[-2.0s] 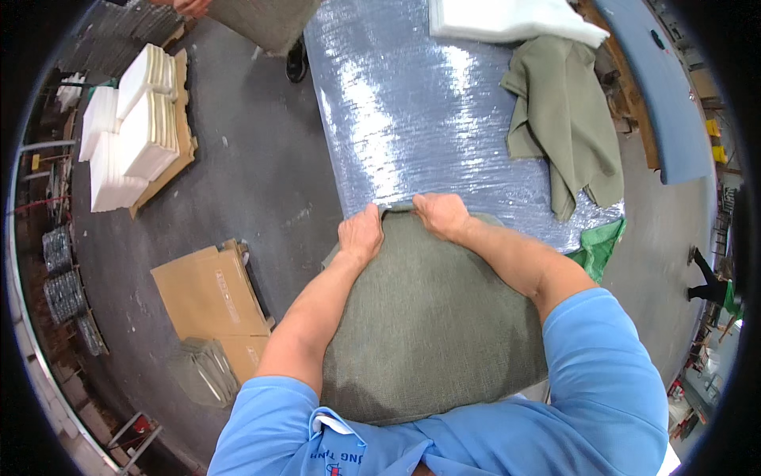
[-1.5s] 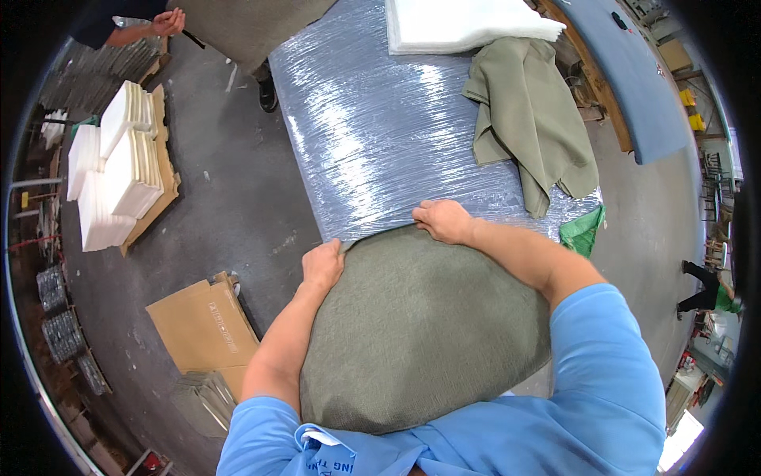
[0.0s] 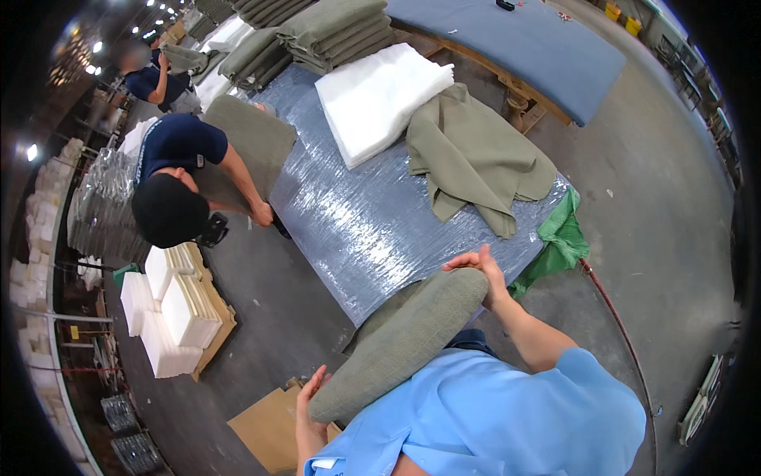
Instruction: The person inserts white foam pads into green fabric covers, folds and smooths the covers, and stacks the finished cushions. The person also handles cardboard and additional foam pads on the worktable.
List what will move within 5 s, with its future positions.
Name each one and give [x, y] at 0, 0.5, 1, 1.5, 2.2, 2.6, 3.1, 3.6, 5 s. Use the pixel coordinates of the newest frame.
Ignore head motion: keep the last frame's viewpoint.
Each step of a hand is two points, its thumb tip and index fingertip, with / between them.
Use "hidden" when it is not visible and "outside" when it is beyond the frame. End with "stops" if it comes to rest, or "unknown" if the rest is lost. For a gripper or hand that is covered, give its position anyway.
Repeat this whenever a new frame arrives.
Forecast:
olive green fabric-covered cushion: [402, 343] [396, 310] [411, 290] [418, 278] [404, 269] [386, 277] [405, 262] [414, 278] [378, 281]
left hand: [313, 373]/[324, 365] [316, 356]/[340, 350] [396, 344]/[393, 285] [420, 299]/[414, 240] [388, 267]/[407, 274] [390, 272]/[402, 284] [404, 172]/[436, 170] [425, 210]/[442, 211] [333, 323]/[316, 282]
right hand: [486, 239]/[451, 263] [515, 190]/[466, 199] [446, 290]/[456, 255] [431, 228]/[473, 196] [452, 166]/[429, 172] [447, 214]/[439, 206] [460, 190]/[445, 171] [456, 210]/[445, 200] [465, 206]/[453, 219]

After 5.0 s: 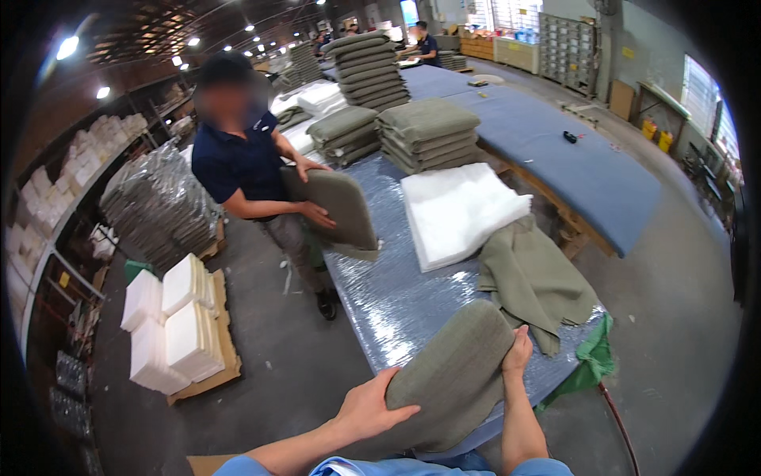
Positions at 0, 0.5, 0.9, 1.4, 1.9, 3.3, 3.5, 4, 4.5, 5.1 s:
olive green fabric-covered cushion: [449, 378] [485, 365] [480, 375] [494, 375] [490, 391] [499, 372] [498, 375] [498, 379] [502, 382] [506, 369]
left hand: [418, 408]/[401, 369] [420, 424]/[402, 382] [413, 417]/[398, 383] [420, 427]/[415, 384] [403, 449]/[411, 408] [558, 319]/[560, 335] [560, 321]/[562, 334] [555, 312]/[557, 317] [557, 306]/[557, 311] [569, 295]/[566, 302]
right hand: [528, 323]/[512, 334] [551, 331]/[552, 322] [561, 337]/[590, 326] [580, 336]/[587, 325] [569, 339]/[560, 337] [583, 336]/[571, 342] [576, 313]/[569, 334] [566, 294]/[572, 319] [567, 337]/[561, 335] [565, 327]/[556, 330]

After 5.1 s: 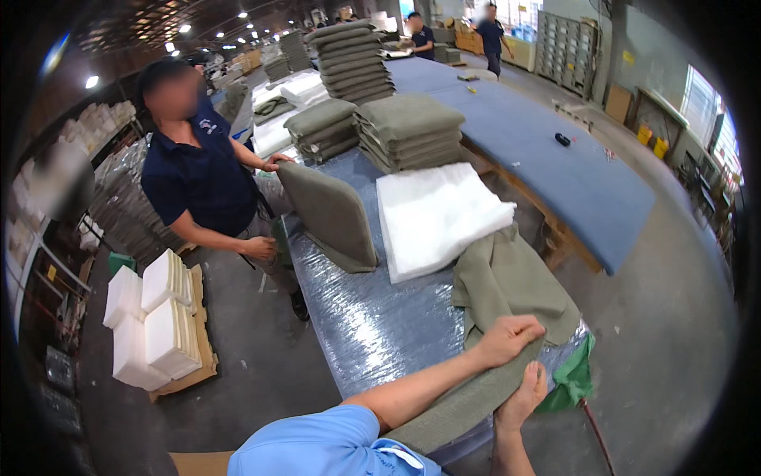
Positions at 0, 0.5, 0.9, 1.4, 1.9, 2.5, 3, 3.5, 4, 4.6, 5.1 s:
olive green fabric-covered cushion: [464, 405] [461, 407] [458, 414] [463, 414] [428, 414] [502, 391] [564, 411] [504, 411] [496, 414] [487, 429] [477, 421]
left hand: [540, 328]/[537, 334] [518, 332]/[520, 364] [517, 342]/[519, 354] [512, 339]/[514, 323] [337, 457]/[357, 417] [460, 472]/[460, 414] [520, 460]/[527, 402] outside/[450, 430] outside/[461, 455] outside outside
right hand: [533, 363]/[523, 365] [537, 358]/[530, 378] [533, 335]/[531, 364] [530, 379]/[548, 355] [511, 344]/[526, 327] [584, 311]/[600, 304] [573, 436]/[563, 403] [568, 354]/[555, 337] [525, 383]/[552, 354] [514, 406]/[551, 378] [553, 351]/[568, 335]

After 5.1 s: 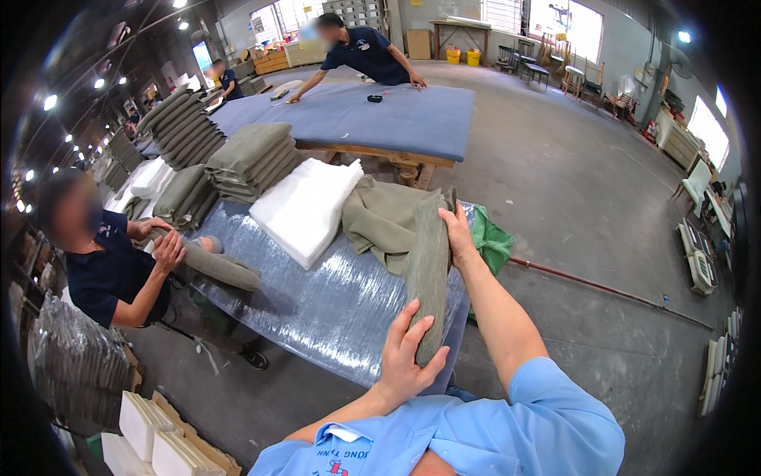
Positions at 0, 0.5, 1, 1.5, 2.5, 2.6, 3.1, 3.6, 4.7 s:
olive green fabric-covered cushion: [428, 276] [444, 287] [436, 292] [431, 296] [430, 297] [430, 296] [429, 297] [431, 291] [424, 296]
left hand: [444, 350]/[430, 319] [441, 341]/[442, 310] [439, 196]/[441, 203] [445, 205]/[449, 217] [425, 210]/[425, 209] [427, 205]/[427, 208] [424, 193]/[423, 202] [426, 187]/[420, 198] [418, 196]/[427, 207]
right hand: [441, 208]/[449, 200] [461, 197]/[462, 197] [475, 191]/[463, 212] [467, 184]/[458, 208] [450, 215]/[445, 210] [447, 220]/[443, 210] [441, 209]/[436, 211] [440, 208]/[432, 216] [427, 191]/[436, 206]

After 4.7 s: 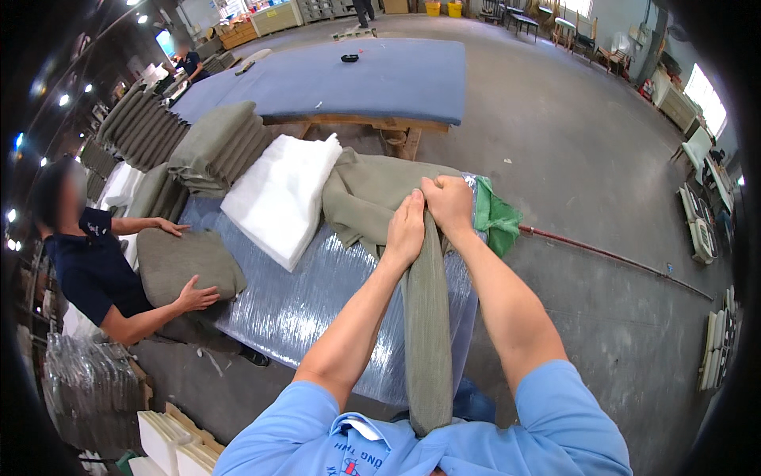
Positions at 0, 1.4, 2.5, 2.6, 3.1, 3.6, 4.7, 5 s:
olive green fabric-covered cushion: [428, 315] [399, 277] [376, 389] [376, 389] [383, 386] [380, 375] [387, 358] [406, 340]
left hand: [413, 190]/[426, 200] [294, 224]/[304, 222] [314, 377]/[330, 355] [329, 375]/[344, 355] [366, 368]/[385, 355] [289, 371]/[297, 353] [312, 348]/[307, 337] [319, 341]/[317, 330]
right hand: [425, 178]/[436, 197] [468, 329]/[490, 283] [340, 366]/[333, 356] [334, 363]/[329, 354] [339, 345]/[340, 342] [316, 326]/[313, 333] [315, 325]/[313, 334] [323, 322]/[324, 334]

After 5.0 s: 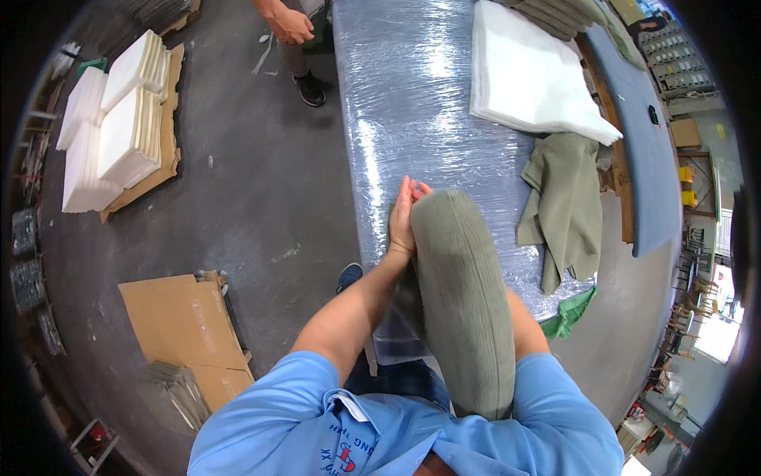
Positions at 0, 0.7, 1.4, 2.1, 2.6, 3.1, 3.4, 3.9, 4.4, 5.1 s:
olive green fabric-covered cushion: [464, 300] [438, 321] [396, 309] [392, 310] [394, 305] [448, 337] [444, 303] [438, 285] [435, 294] [476, 297]
left hand: [412, 190]/[416, 177] [412, 314]/[429, 288] [429, 300]/[433, 296] [415, 370]/[418, 364] [422, 343]/[424, 338] [399, 182]/[423, 165] [390, 173]/[424, 158] [397, 180]/[411, 170] [394, 197]/[387, 188] [437, 334]/[440, 350]
right hand: [447, 191]/[417, 188] [501, 351]/[475, 290] [447, 268]/[437, 245] [462, 369]/[453, 326] [451, 315]/[445, 291] [479, 301]/[457, 240] [475, 258]/[449, 213] [464, 234]/[436, 209] [475, 228]/[442, 210] [598, 265]/[560, 210]

